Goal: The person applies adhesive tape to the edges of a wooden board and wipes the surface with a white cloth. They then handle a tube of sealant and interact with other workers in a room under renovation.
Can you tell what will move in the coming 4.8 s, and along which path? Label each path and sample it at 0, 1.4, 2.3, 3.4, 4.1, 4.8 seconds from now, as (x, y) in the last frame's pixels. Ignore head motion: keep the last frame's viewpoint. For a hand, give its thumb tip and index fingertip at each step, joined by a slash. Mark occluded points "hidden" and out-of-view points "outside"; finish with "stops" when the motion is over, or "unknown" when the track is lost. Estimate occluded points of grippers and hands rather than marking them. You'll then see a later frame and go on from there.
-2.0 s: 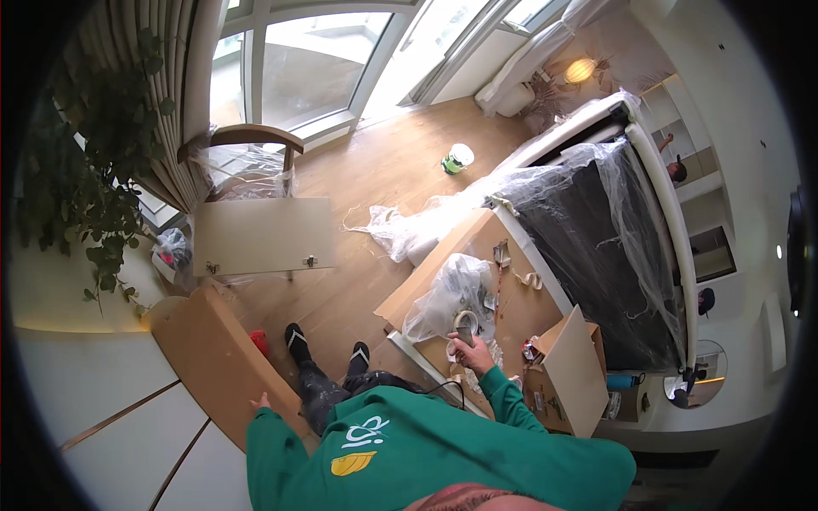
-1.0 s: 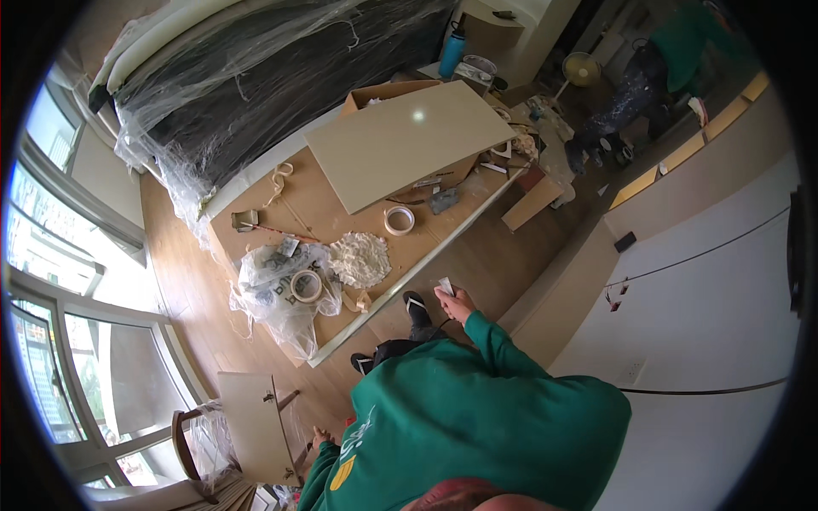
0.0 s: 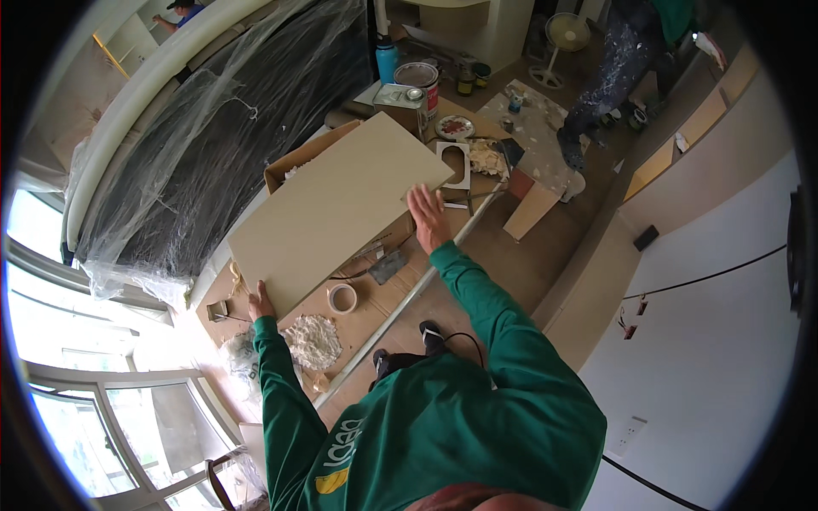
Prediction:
beige rectangular board: (336, 207) (327, 213) (339, 209) (325, 221) (321, 219) (311, 177)
small gray piece of sandpaper: hidden (479, 174) (529, 308) (529, 256) (435, 186) (441, 182)
left hand: (264, 277)/(256, 288) (267, 276)/(274, 279) (346, 248)/(356, 237) (361, 246)/(355, 249) (363, 243)/(354, 246) (333, 231)/(321, 218)
right hand: (429, 209)/(422, 188) (470, 205)/(467, 177) (531, 312)/(533, 304) (526, 258)/(521, 254) (429, 183)/(428, 183) (440, 184)/(441, 182)

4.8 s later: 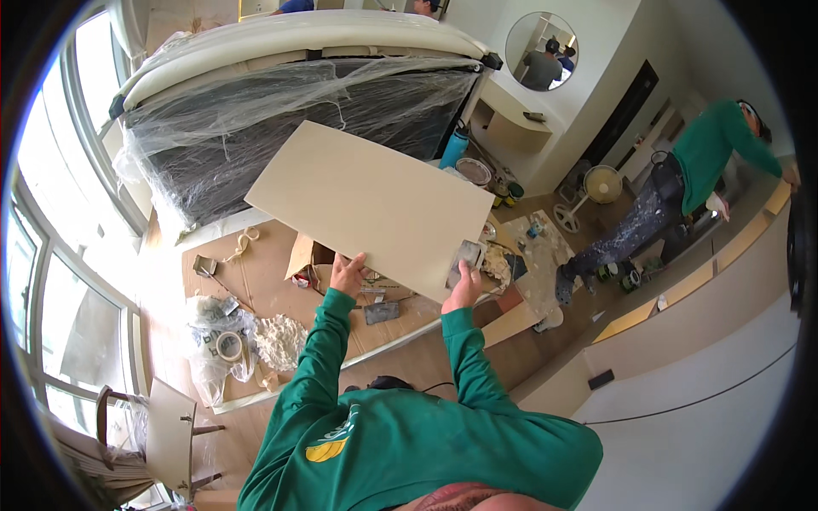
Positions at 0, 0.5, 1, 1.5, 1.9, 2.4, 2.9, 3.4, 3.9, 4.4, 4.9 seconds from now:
beige rectangular board: (371, 204) (381, 241) (390, 246) (390, 248) (392, 249) (389, 251) (391, 249) (390, 248) (387, 247) stops
small gray piece of sandpaper: (465, 261) (452, 303) (489, 285) hidden hidden hidden hidden hidden (505, 246) (488, 328) (479, 368)
left hand: (362, 256)/(357, 241) (369, 279)/(366, 268) (394, 301)/(395, 297) (393, 301)/(397, 300) (394, 301)/(398, 301) (395, 303)/(400, 303) (401, 300)/(405, 300) (403, 298)/(406, 297) (398, 297)/(403, 296) (381, 356)/(386, 360) (353, 393)/(353, 395)
right hand: (464, 262)/(464, 261) (451, 302)/(450, 305) (484, 291)/(486, 287) (456, 309)/(448, 291) (453, 310)/(445, 294) (455, 312)/(444, 297) (462, 301)/(454, 284) (457, 306)/(448, 289) (499, 265)/(490, 249) (498, 321)/(490, 318) (501, 400)/(502, 402)

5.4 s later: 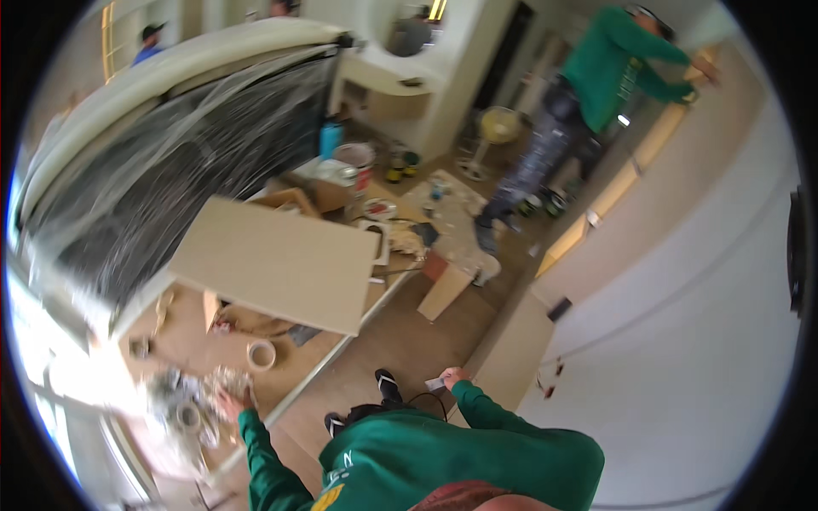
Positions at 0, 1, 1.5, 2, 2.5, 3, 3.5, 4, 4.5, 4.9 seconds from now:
small gray piece of sandpaper: (435, 383) (450, 337) (415, 301) (437, 331) (465, 368) (453, 376) (442, 384) (441, 335) (397, 352) (388, 280)
white stitched cloth rag: (227, 388) (321, 332) (400, 282) (457, 308) (443, 271) (488, 289) (355, 289) (222, 383) stops
left hand: (247, 389)/(219, 386) (235, 310)/(223, 304) (375, 265)/(393, 264) (458, 307)/(449, 297) (414, 250)/(447, 261) (491, 289)/(485, 272) (349, 290)/(339, 279) (219, 372)/(199, 383) (390, 344)/(384, 338) (328, 342)/(317, 343)
right hand: (447, 376)/(442, 376) (463, 337)/(458, 333) (431, 331)/(429, 330) (422, 353)/(416, 342) (466, 346)/(471, 347) (462, 347)/(456, 339) (443, 365)/(437, 370) (449, 342)/(446, 335) (411, 356)/(404, 344) (404, 285)/(388, 276)

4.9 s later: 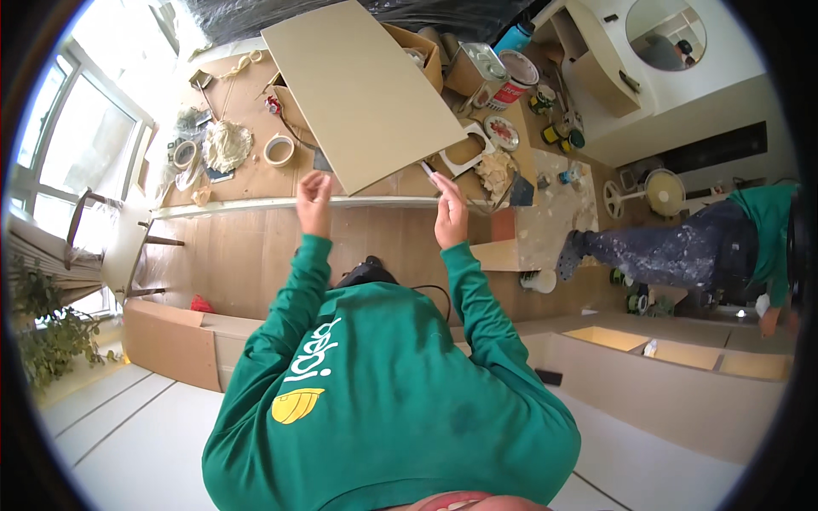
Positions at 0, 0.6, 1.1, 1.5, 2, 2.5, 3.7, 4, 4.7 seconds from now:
small gray piece of sandpaper: (433, 180) hidden hidden hidden hidden hidden hidden (484, 143) (435, 246)
left hand: (326, 178)/(319, 172) (337, 135)/(329, 144) (336, 136)/(330, 146) (335, 136)/(328, 145) (339, 134)/(333, 142) (339, 136)/(333, 143) (342, 132)/(331, 143) (352, 129)/(341, 140) (363, 242)/(359, 239)
right hand: (443, 200)/(437, 176) (445, 169)/(442, 146) (405, 194)/(393, 172) (413, 185)/(400, 165) (486, 152)/(486, 129) (410, 182)/(404, 158) (428, 170)/(426, 147) (495, 158)/(497, 141) (440, 250)/(445, 249)

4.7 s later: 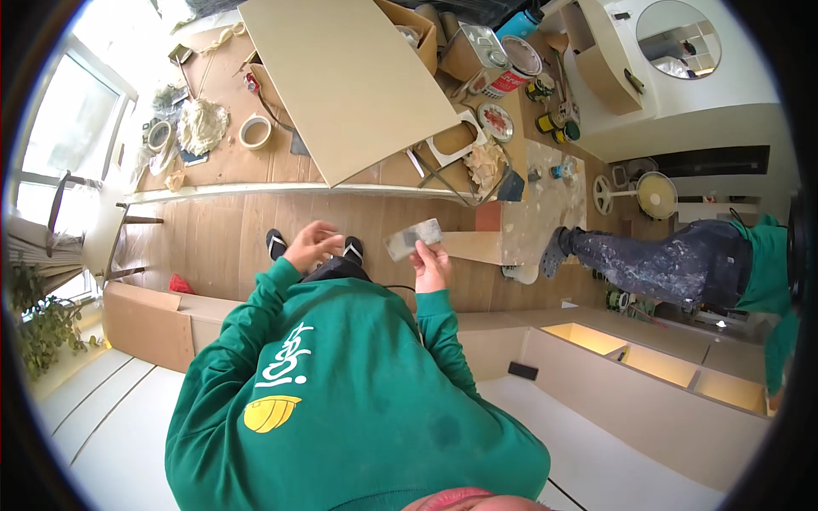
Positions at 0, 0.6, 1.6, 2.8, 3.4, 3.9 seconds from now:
small gray piece of sandpaper: (414, 239) (369, 290) (404, 164) (438, 140) (436, 137) (449, 135)
left hand: (338, 235)/(334, 230) (353, 268)/(360, 261) (338, 157)/(333, 153) stops
right hand: (419, 244)/(425, 242) (378, 266)/(364, 275) (395, 176)/(394, 154) (426, 164)/(426, 137) (431, 155)/(429, 132) (441, 152)/(442, 127)

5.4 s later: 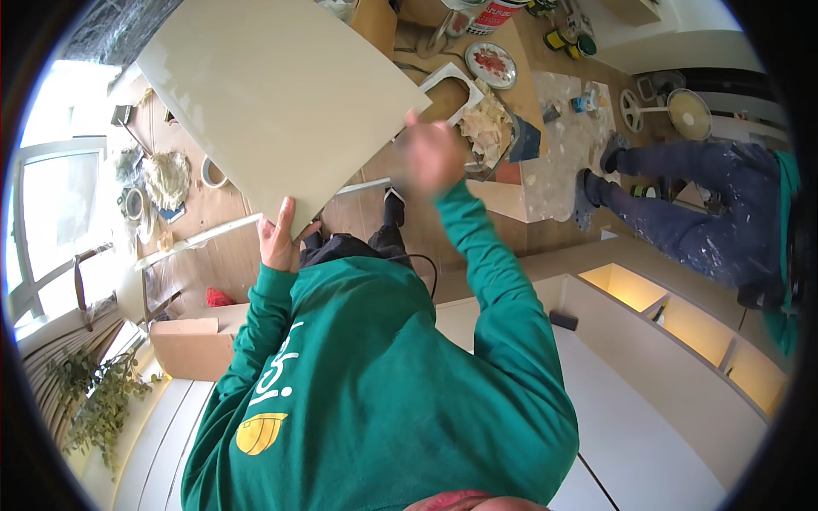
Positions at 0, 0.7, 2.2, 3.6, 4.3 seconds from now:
beige rectangular board: (281, 96) (278, 91) (292, 87) (286, 84) (299, 67)
small gray piece of sandpaper: (408, 138) (428, 111) (368, 172) (496, 116) hidden
left hand: (288, 202)/(288, 191) (292, 198)/(292, 189) (289, 195)/(305, 179) (284, 196)/(302, 181) (188, 181)/(179, 188)
right hand: (418, 147)/(412, 112) (430, 129)/(423, 98) (366, 195)/(353, 167) (495, 132)/(509, 109) (451, 273)/(454, 279)

